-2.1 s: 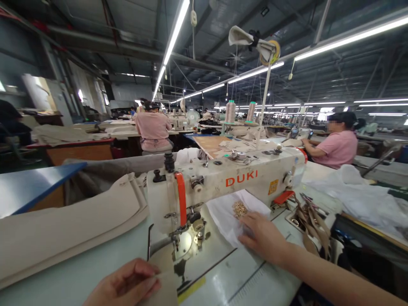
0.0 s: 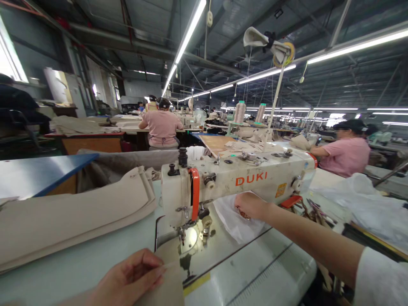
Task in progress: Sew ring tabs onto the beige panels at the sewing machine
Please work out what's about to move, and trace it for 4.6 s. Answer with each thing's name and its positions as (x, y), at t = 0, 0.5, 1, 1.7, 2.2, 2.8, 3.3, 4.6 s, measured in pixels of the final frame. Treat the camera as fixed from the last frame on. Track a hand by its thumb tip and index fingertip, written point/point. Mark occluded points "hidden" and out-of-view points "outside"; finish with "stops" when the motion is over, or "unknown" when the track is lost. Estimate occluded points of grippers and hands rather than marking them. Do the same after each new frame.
short beige tab strip: (167, 266) (166, 267) (167, 265) (171, 274) (172, 281) (166, 276) (162, 271) (166, 278)
small gold ring: hidden hidden hidden (183, 266) (180, 275) (173, 272) (167, 268) (161, 281)
left hand: (167, 271)/(158, 276) (168, 269)/(160, 275) (168, 268)/(159, 274) (171, 277)/(161, 284) (170, 283)/(161, 288) (168, 275)/(158, 280) (168, 274)/(167, 269) (161, 287)/(154, 287)
right hand: (236, 214)/(238, 210) (236, 212)/(236, 207) (232, 207)/(231, 202) (182, 272)/(184, 268) (181, 276)/(184, 268) (174, 270)/(173, 270) (164, 270)/(172, 269) (172, 279)/(173, 284)

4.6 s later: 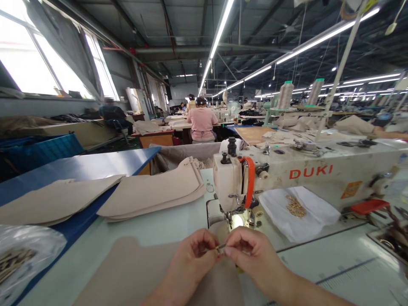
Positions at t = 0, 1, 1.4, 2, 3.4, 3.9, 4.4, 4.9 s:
beige fabric panel: (156, 276) (156, 276) (158, 275) (157, 291) (160, 281) stops
short beige tab strip: (222, 249) (225, 249) (231, 246) (223, 237) (230, 238) stops
small gold ring: (218, 250) (220, 249) (226, 246) (218, 240) hidden hidden hidden hidden
left hand: (218, 255)/(213, 253) (220, 253)/(217, 253) (214, 251)/(217, 235) (215, 259)/(217, 238) (222, 240)/(225, 250) (223, 241)/(225, 249) stops
right hand: (226, 251)/(228, 255) (225, 252)/(228, 251) (230, 247)/(235, 248) (220, 240)/(226, 244) (231, 272)/(232, 265) (232, 275)/(231, 273) stops

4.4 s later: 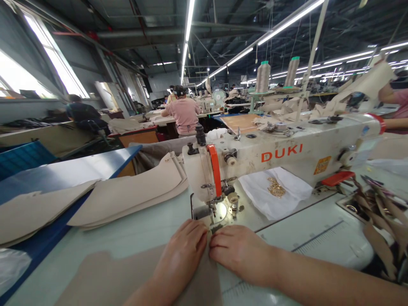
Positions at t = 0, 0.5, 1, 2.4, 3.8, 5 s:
beige fabric panel: (145, 281) (143, 282) (143, 282) (157, 260) (155, 262) (156, 264)
short beige tab strip: (210, 232) (210, 231) (210, 231) (214, 213) stops
left hand: (207, 232)/(210, 239) (206, 232)/(209, 240) (207, 231)/(210, 239) (213, 218)/(218, 220) (212, 219)/(218, 216) (212, 214)/(217, 213)
right hand: (214, 262)/(214, 260) (213, 263)/(213, 260) (214, 262)/(213, 259) (221, 232)/(217, 229) (221, 237)/(221, 235) (222, 232)/(220, 229)

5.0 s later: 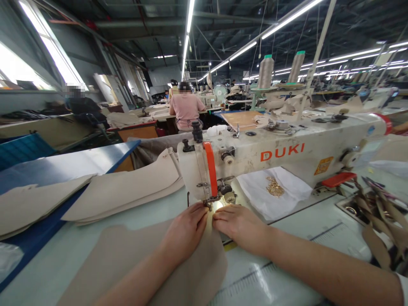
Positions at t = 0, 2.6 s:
beige fabric panel: (148, 262) (124, 295)
short beige tab strip: (210, 210) (201, 225)
thread snips: (376, 186) (355, 227)
left hand: (207, 212)/(213, 211) (198, 225)/(200, 232)
right hand: (217, 230)/(215, 228) (357, 231)/(341, 230)

